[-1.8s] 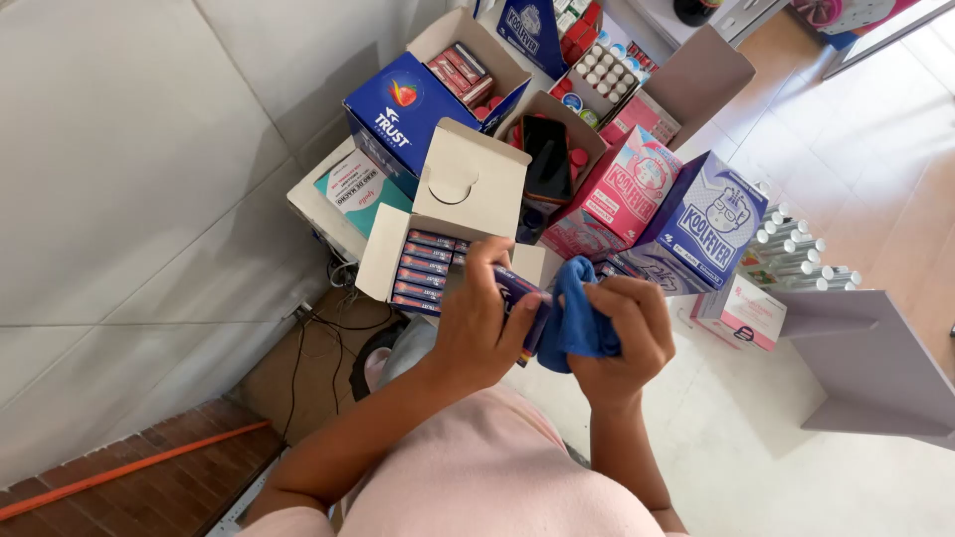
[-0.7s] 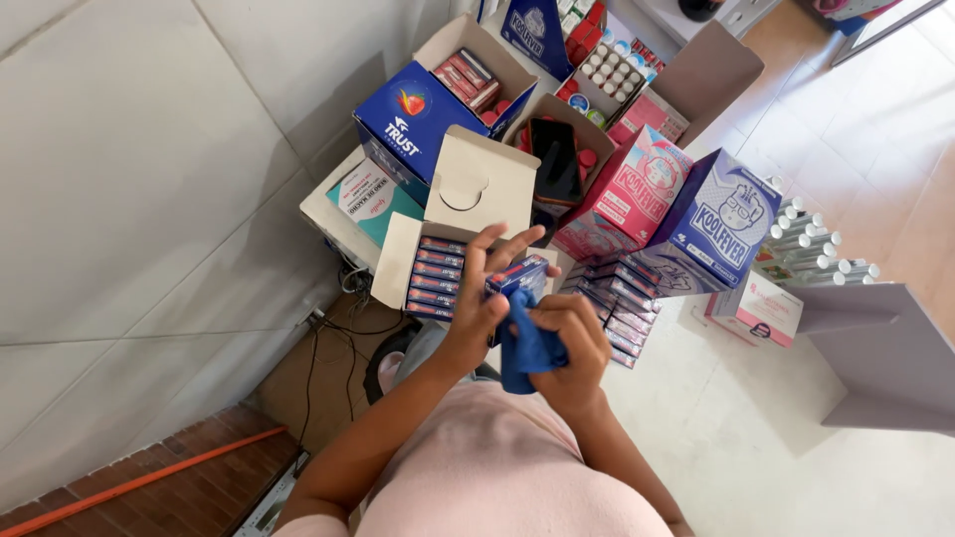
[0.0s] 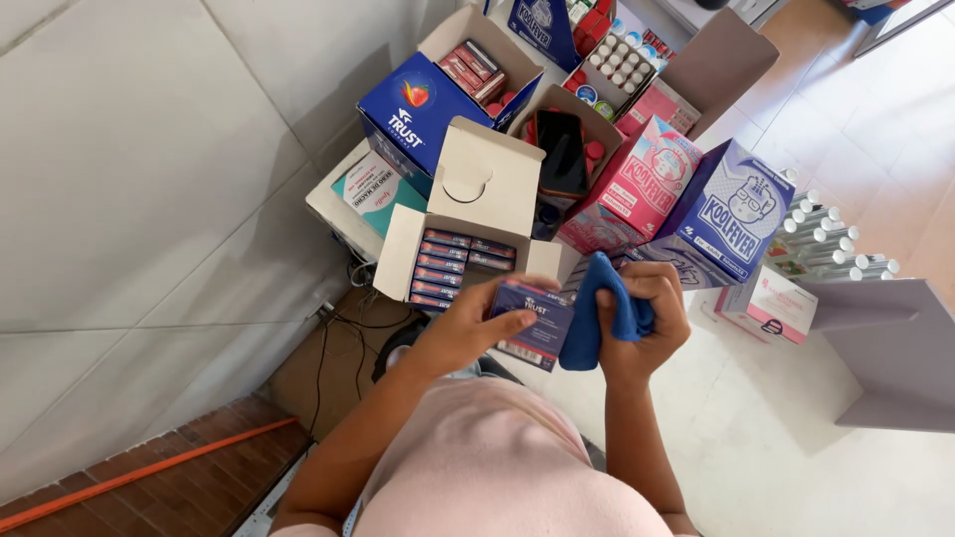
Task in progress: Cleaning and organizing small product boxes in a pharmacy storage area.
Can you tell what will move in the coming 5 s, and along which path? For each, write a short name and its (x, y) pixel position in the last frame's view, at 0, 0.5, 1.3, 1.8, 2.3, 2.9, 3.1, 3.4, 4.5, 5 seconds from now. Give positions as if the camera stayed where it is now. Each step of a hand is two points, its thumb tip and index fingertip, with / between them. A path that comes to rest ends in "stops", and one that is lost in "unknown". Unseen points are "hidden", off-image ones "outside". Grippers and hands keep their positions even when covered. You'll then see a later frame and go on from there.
blue cleaning cloth: (600, 310) (537, 327) (519, 365) (556, 340) (573, 335) (615, 330) (608, 328) (642, 338) (655, 320) (524, 329)
small blue Trust pack: (531, 324) (501, 310) (509, 304) (489, 301) (507, 307) (484, 280) (489, 269) stops
small blue Trust pack: hidden hidden hidden hidden hidden hidden hidden hidden (630, 273) (522, 256)
left hand: (536, 315)/(552, 293) (513, 304)/(500, 227) (501, 318)/(521, 264) (503, 297)/(488, 261) (526, 325)/(517, 298) (472, 284)/(482, 263) (471, 274)/(481, 256) (466, 264)/(475, 250) (606, 305)/(627, 278) (508, 290)/(516, 270)
right hand: (594, 280)/(618, 289) (525, 306)/(541, 296) (510, 362)/(516, 337) (541, 322)/(559, 314) (570, 311)/(592, 308) (612, 307)/(625, 302) (604, 309)/(616, 300) (639, 316)/(653, 309) (646, 298)/(675, 280) (533, 332)/(515, 302)

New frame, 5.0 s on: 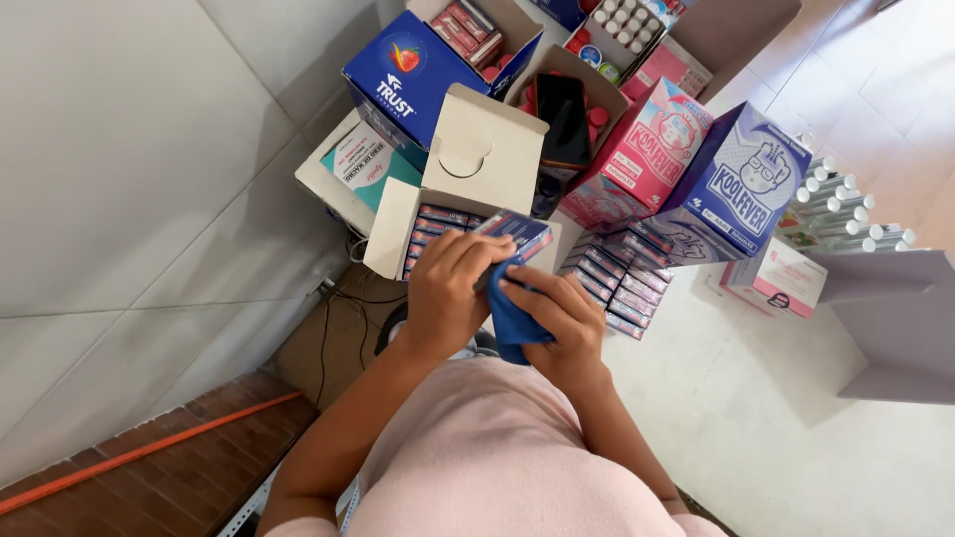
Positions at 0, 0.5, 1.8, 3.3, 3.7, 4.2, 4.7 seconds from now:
blue cleaning cloth: (515, 313) (626, 317) (573, 328) (556, 284) (539, 320) (524, 321) (550, 310)
small blue Trust pack: (512, 239) (611, 273) (543, 290) (486, 321) (472, 330) (451, 289) (487, 291)
left hand: (498, 274)/(505, 254) (557, 129)/(591, 105) (536, 338)/(580, 236) (507, 340)/(503, 292) (484, 328)/(477, 280) (460, 295)/(432, 271) (487, 297)/(456, 265)
right hand: (525, 316)/(506, 287) (622, 295)/(633, 260) (562, 318)/(554, 264) (543, 258)/(567, 242) (517, 297)/(547, 284) (513, 292)/(541, 281) (537, 279)/(570, 277)

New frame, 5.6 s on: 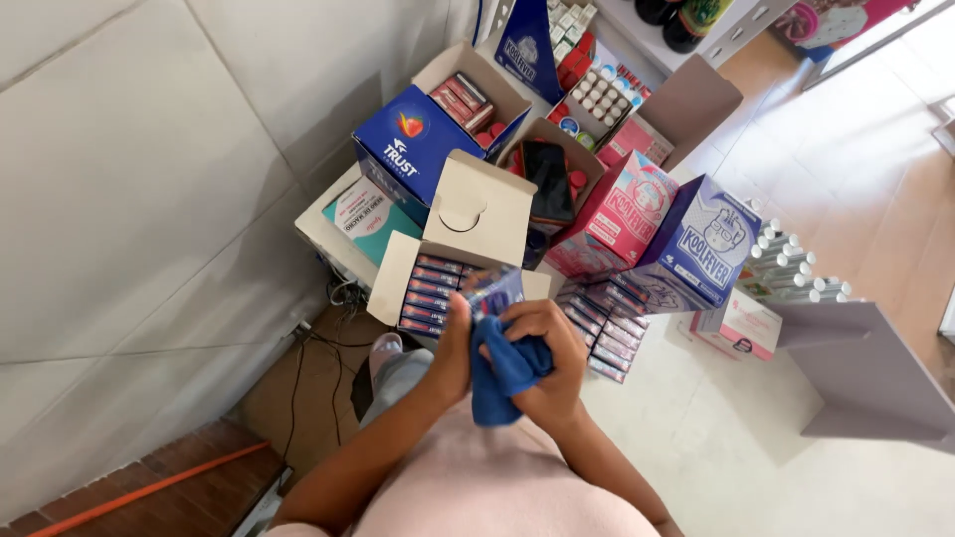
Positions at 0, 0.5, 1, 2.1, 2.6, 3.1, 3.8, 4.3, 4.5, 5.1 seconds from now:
blue cleaning cloth: (504, 367) (475, 332) (493, 323) (518, 309) (525, 331) (550, 338) (578, 375) (562, 358) (561, 362) (551, 377)
small blue Trust pack: (495, 295) (465, 267) (470, 257) (460, 296) (479, 304) (491, 303) (489, 283) (495, 301) (487, 284) (487, 284)
small blue Trust pack: hidden hidden hidden hidden hidden hidden (580, 307) (580, 307) (581, 324) (571, 337)
open blue carton with cream flaps: (454, 294) (454, 294) (454, 294) (454, 294) (454, 294) (454, 294) (460, 283) (459, 287) (469, 281) (475, 276)
left hand: (453, 294)/(506, 284) (418, 243)/(486, 239) (469, 242)/(489, 237) (429, 264)/(476, 264) (459, 320)/(493, 280) (493, 323)/(503, 285) (496, 285)/(503, 275) (485, 299)/(493, 262) (503, 277)/(481, 255) (446, 249)/(432, 242)
right hand: (484, 344)/(512, 336) (461, 304)/(485, 300) (486, 295)/(512, 298) (520, 281)/(540, 276) (529, 306)/(551, 305) (557, 325)/(570, 316) (584, 355)/(597, 352) (563, 348)/(593, 315) (563, 354)/(587, 325) (557, 357)/(578, 330)

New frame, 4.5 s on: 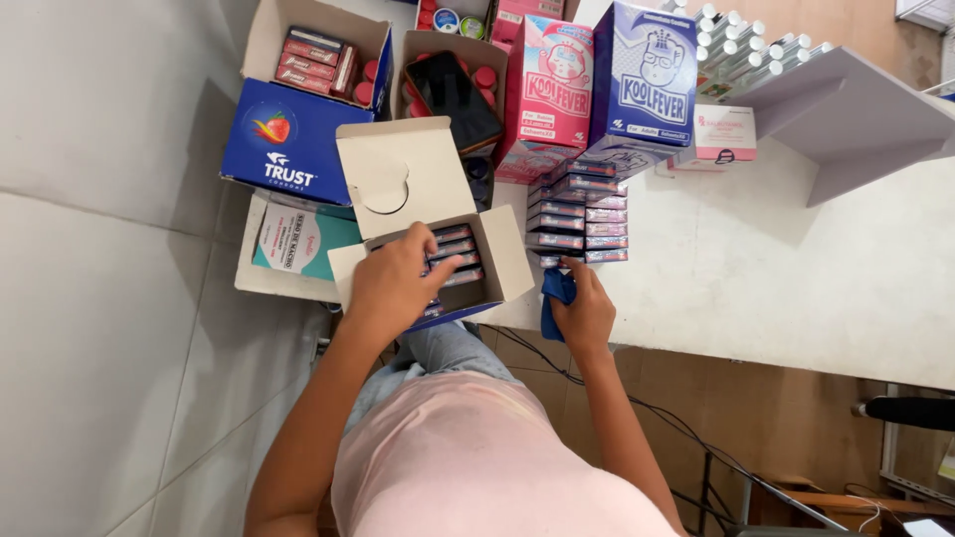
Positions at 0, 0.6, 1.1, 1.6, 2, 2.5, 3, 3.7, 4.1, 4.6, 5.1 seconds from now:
blue cleaning cloth: (555, 301) (552, 318) (554, 408) (520, 295) (506, 309) (524, 305) (569, 305) (504, 351) (489, 379) (456, 365) (464, 340)
small blue Trust pack: (558, 261) (554, 276) (484, 382) (466, 325) (459, 299) (454, 303) (483, 338) (446, 313) (466, 328) (432, 295) (431, 288)
left hand: (459, 265)/(427, 252) (385, 284)/(368, 281) (510, 432)/(499, 314) (440, 335)/(475, 270) (473, 312)/(482, 283) (458, 299)/(423, 254) (491, 327)/(473, 277) (450, 309)/(415, 293) (430, 341)/(469, 284) (383, 301)/(439, 274) (419, 296)/(425, 269)
right hand: (555, 291)/(565, 256) (550, 296)/(558, 262) (542, 400)/(490, 342) (500, 269)/(521, 262) (488, 288)/(503, 276) (493, 288)/(518, 278) (564, 261)/(597, 264) (498, 320)/(534, 325) (477, 352)/(512, 346) (445, 357)/(455, 342) (445, 326)/(459, 319)

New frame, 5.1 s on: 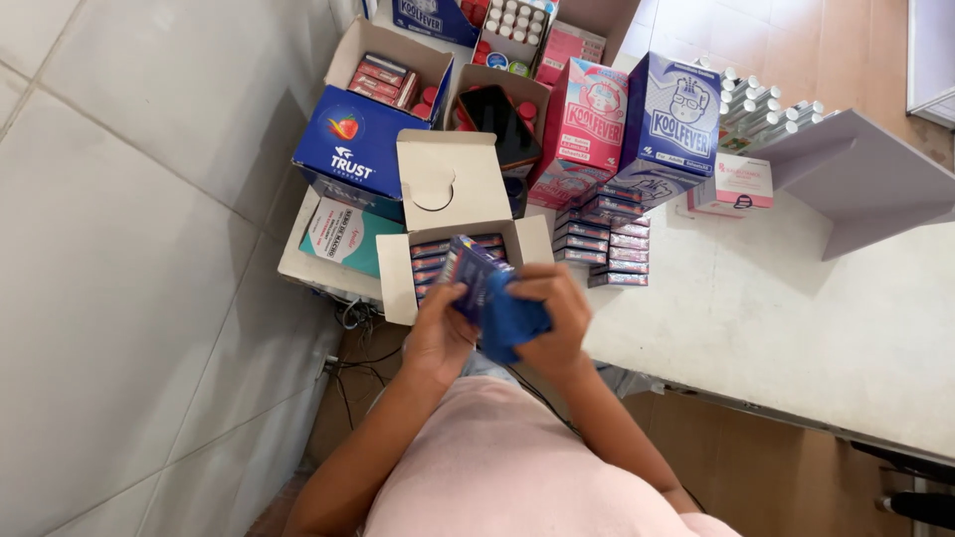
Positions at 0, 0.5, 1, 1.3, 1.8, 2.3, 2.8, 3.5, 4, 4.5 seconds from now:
blue cleaning cloth: (509, 315) (513, 333) (564, 281) (542, 275) (566, 302) (556, 338) (575, 319) (594, 324) (600, 307) (605, 269)
small blue Trust pack: (475, 277) (459, 272) (511, 233) (503, 243) (513, 261) (523, 278) (490, 266) (497, 270) (496, 287) (497, 282)
left hand: (461, 286)/(467, 266) (460, 277)/(424, 222) (493, 264)/(486, 223) (501, 259)/(505, 217) (458, 282)/(446, 232) (513, 303)/(548, 255) (486, 283)/(490, 254) (485, 281)/(494, 262) (493, 299)/(487, 258) (500, 282)/(484, 259)
right hand: (492, 303)/(506, 293) (490, 308)/(513, 281) (542, 265)/(544, 227) (533, 263)/(526, 224) (549, 277)/(557, 255) (529, 306)/(533, 269) (551, 291)/(552, 255) (573, 292)/(575, 270) (588, 273)/(615, 236) (598, 246)/(627, 192)

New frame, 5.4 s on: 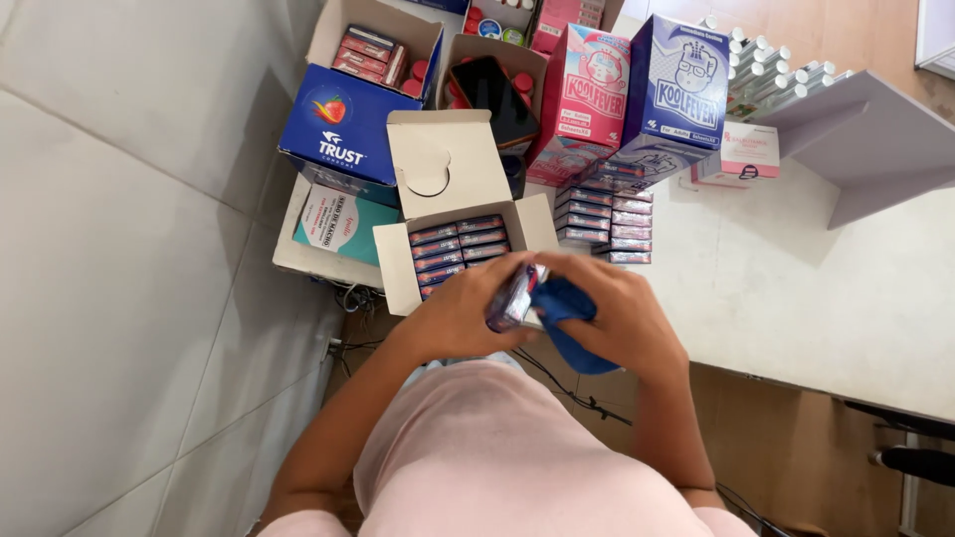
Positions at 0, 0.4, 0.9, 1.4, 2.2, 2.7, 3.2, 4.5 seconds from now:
blue cleaning cloth: (570, 321) (535, 311) (535, 276) (521, 267) (546, 272) (549, 274) (582, 286) (512, 287)
small blue Trust pack: (515, 298) (497, 312) (486, 320) (473, 289) (478, 289) (469, 290) (503, 295) (464, 258)
left hand: (532, 340)/(531, 256) (482, 323)/(505, 264) (490, 328)/(489, 272) (436, 292)/(493, 245) (495, 295)/(498, 265) (488, 296)/(462, 289) (502, 302)/(478, 243) (441, 264)/(451, 241)
right hand: (560, 318)/(540, 260) (521, 300)/(520, 273) (506, 254)/(524, 240) (472, 302)/(538, 238) (539, 283)/(545, 255) (543, 285)/(559, 262) (575, 283)/(595, 271) (506, 300)/(509, 276)

